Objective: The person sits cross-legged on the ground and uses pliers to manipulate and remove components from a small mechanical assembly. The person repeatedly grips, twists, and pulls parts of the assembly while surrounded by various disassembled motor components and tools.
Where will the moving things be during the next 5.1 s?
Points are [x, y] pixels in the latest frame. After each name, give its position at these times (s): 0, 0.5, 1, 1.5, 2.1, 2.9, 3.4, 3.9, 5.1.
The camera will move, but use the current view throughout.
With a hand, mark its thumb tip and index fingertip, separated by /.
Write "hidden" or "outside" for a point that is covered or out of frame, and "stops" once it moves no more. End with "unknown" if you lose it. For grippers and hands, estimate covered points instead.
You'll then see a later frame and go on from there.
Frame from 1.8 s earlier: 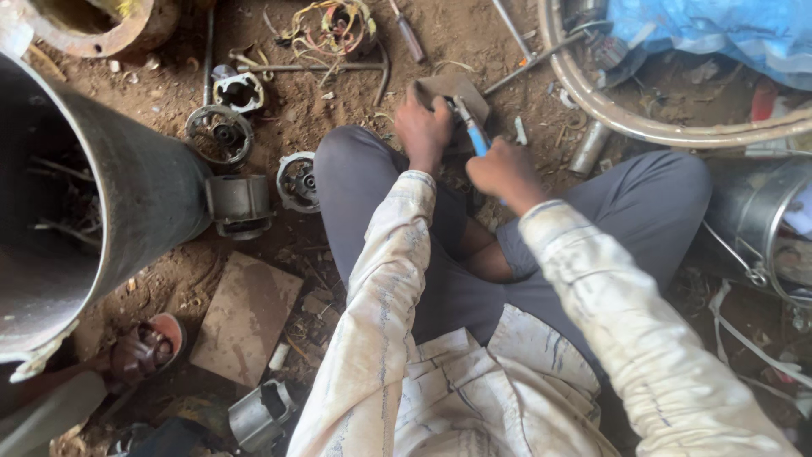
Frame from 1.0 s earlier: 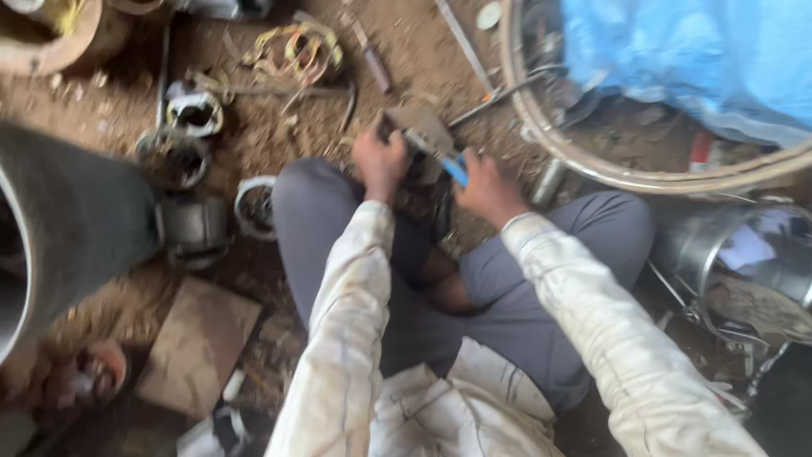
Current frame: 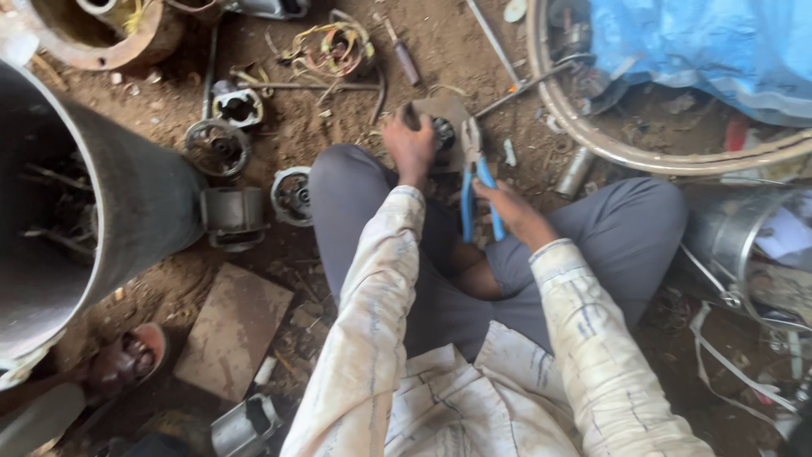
blue-handled pliers: [477, 171] [472, 177] [465, 169] [482, 167] [485, 168] [472, 151] [467, 147] [467, 147] [483, 154]
left hand: [425, 116]/[409, 105] [423, 120]/[407, 108] [428, 119]/[407, 107] [429, 119]/[409, 110] [420, 117]/[411, 99] [419, 118]/[413, 108] [422, 116]/[404, 106] [429, 123]/[407, 108] [419, 135]/[409, 115]
right hand: [476, 183]/[469, 189] [468, 192]/[461, 192] [470, 185]/[461, 186] [478, 204]/[502, 172] [485, 195]/[483, 190] [485, 178]/[497, 165] [481, 176]/[499, 164] [464, 177]/[494, 162] [496, 171]/[493, 144]

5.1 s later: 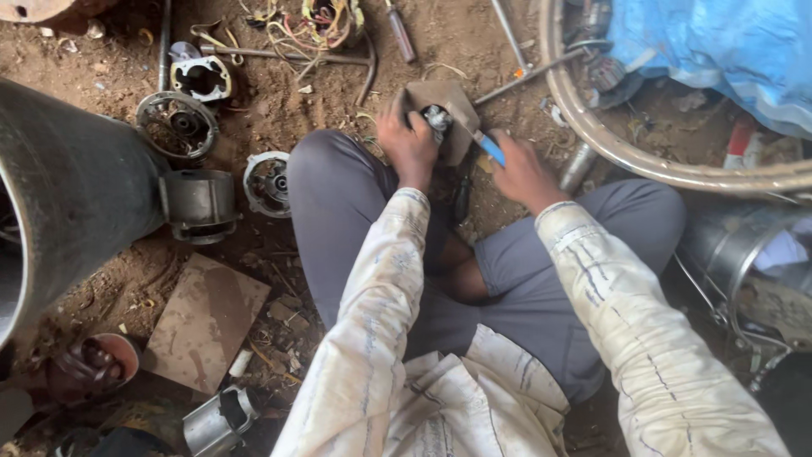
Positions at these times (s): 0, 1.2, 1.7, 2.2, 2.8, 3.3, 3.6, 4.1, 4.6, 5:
blue-handled pliers: [482, 140] [496, 136] [507, 147] [513, 149] stops
small metal motor assembly: [435, 119] [450, 118] [429, 140] [442, 144] [439, 143] [423, 133] [428, 133] stops
left hand: [412, 114]/[401, 89] [435, 101]/[428, 87] [427, 153]/[420, 125] [431, 157]/[427, 148] [437, 150]/[423, 142] [428, 146]/[420, 136] [420, 149]/[411, 135] [420, 149]/[411, 132] [423, 146]/[411, 135] [430, 149]/[423, 145]
right hand: [494, 159]/[494, 128] [501, 163]/[514, 128] [503, 173]/[536, 159] [483, 188]/[503, 172] [478, 187]/[495, 173] [477, 183]/[500, 161] [470, 185]/[489, 168] [474, 189]/[487, 176] stops

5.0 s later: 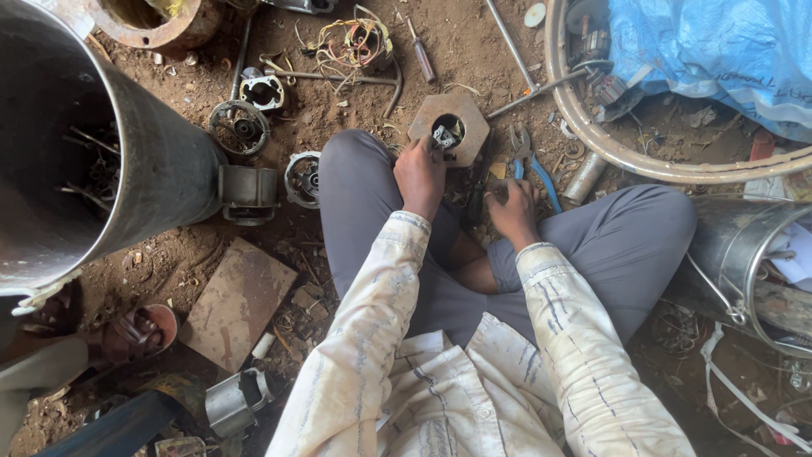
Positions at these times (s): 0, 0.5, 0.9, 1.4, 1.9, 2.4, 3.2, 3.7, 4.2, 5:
small metal motor assembly: [441, 137] [459, 147] [472, 142] [466, 141] [461, 138] [458, 138] [465, 137] [462, 139] [461, 138] [452, 130]
left hand: [439, 151]/[433, 146] [470, 177]/[469, 148] [464, 148]/[458, 142] [451, 153]/[453, 141] [445, 149]/[446, 133] [447, 151]/[441, 148] [456, 149]/[449, 140] [451, 147]/[444, 151] [450, 149]/[443, 150] [460, 148]/[441, 132]
right hand: [489, 195]/[496, 186] [528, 202]/[509, 198] outside [586, 194]/[566, 186] [491, 208]/[495, 203] [490, 211]/[493, 206] [490, 212]/[493, 206] [490, 211]/[502, 208] [485, 199]/[500, 195] [429, 72]/[442, 64]

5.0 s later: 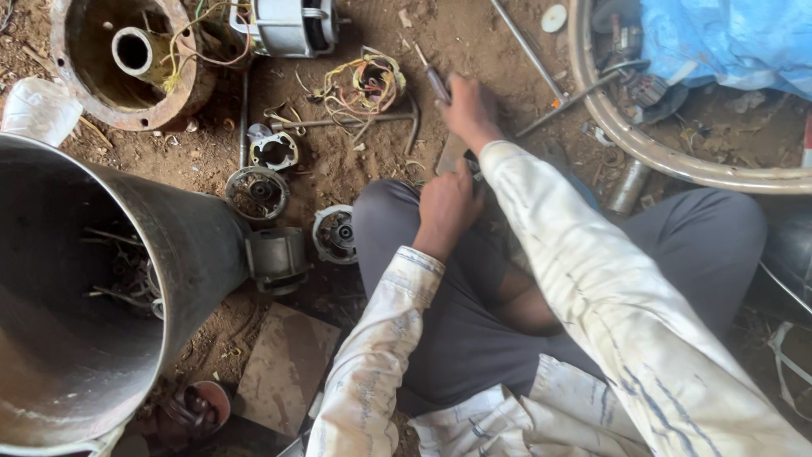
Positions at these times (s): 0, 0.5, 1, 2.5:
maroon-handled screwdriver: [435, 80] [457, 74] hidden hidden
left hand: [482, 184]/[459, 169] [475, 182]/[459, 175] [465, 184]/[464, 187] [478, 186]/[464, 176]
right hand: [435, 103]/[447, 92] [465, 95]/[469, 83] outside [482, 80]/[488, 82]

